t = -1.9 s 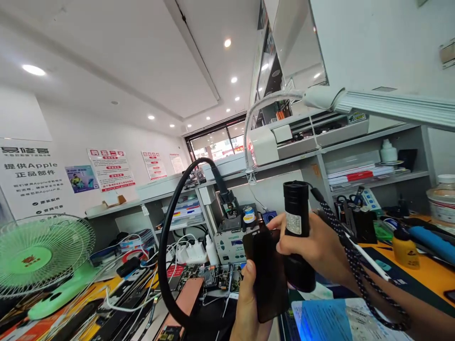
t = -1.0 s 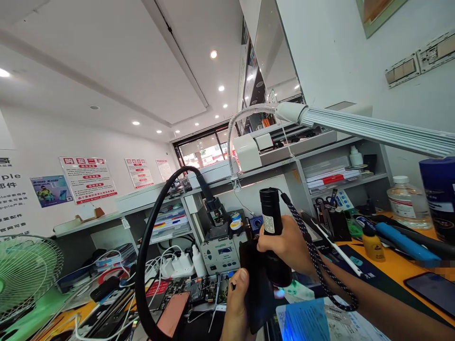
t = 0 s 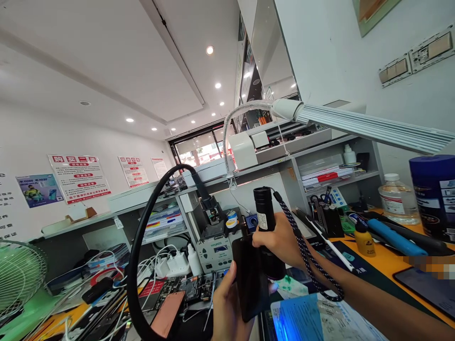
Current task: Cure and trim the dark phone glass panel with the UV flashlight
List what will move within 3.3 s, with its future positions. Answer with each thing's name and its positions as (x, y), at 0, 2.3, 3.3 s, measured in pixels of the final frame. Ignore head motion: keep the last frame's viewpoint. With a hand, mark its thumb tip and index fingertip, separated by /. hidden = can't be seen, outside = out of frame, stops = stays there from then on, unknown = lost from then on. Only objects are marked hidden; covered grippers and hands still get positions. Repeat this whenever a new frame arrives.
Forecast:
dark phone with glass panel: (250, 277) (239, 266) (233, 268)
black UV flashlight with lanyard: (268, 230) (289, 211) (285, 268)
left hand: (238, 260)/(253, 256) (221, 253)/(250, 251) (212, 256)/(245, 252)
right hand: (255, 239)/(263, 242) (262, 224)/(271, 237) (279, 256)/(266, 257)

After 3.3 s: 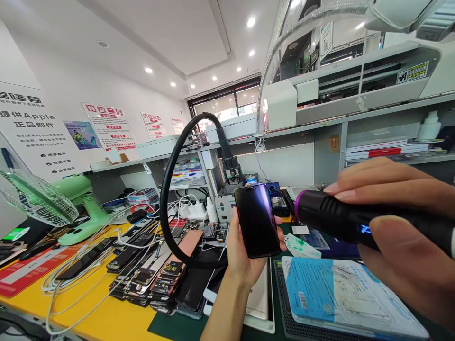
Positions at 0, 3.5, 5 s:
dark phone with glass panel: (257, 221) (249, 217) (247, 217)
black UV flashlight with lanyard: (370, 227) (354, 208) (329, 240)
left hand: (236, 207)/(272, 210) (228, 207)/(265, 210) (228, 206)/(260, 209)
right hand: (355, 213)/(339, 210) (320, 203)/(314, 185) (292, 237)/(292, 217)

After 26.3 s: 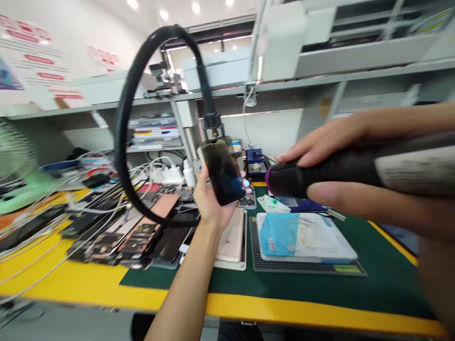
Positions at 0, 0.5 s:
dark phone with glass panel: (223, 170) (233, 174)
black UV flashlight with lanyard: (363, 170) (377, 178)
left hand: (205, 164)/(232, 161) (218, 164)/(246, 164)
right hand: (302, 189)/(303, 165) (350, 176)/(348, 178)

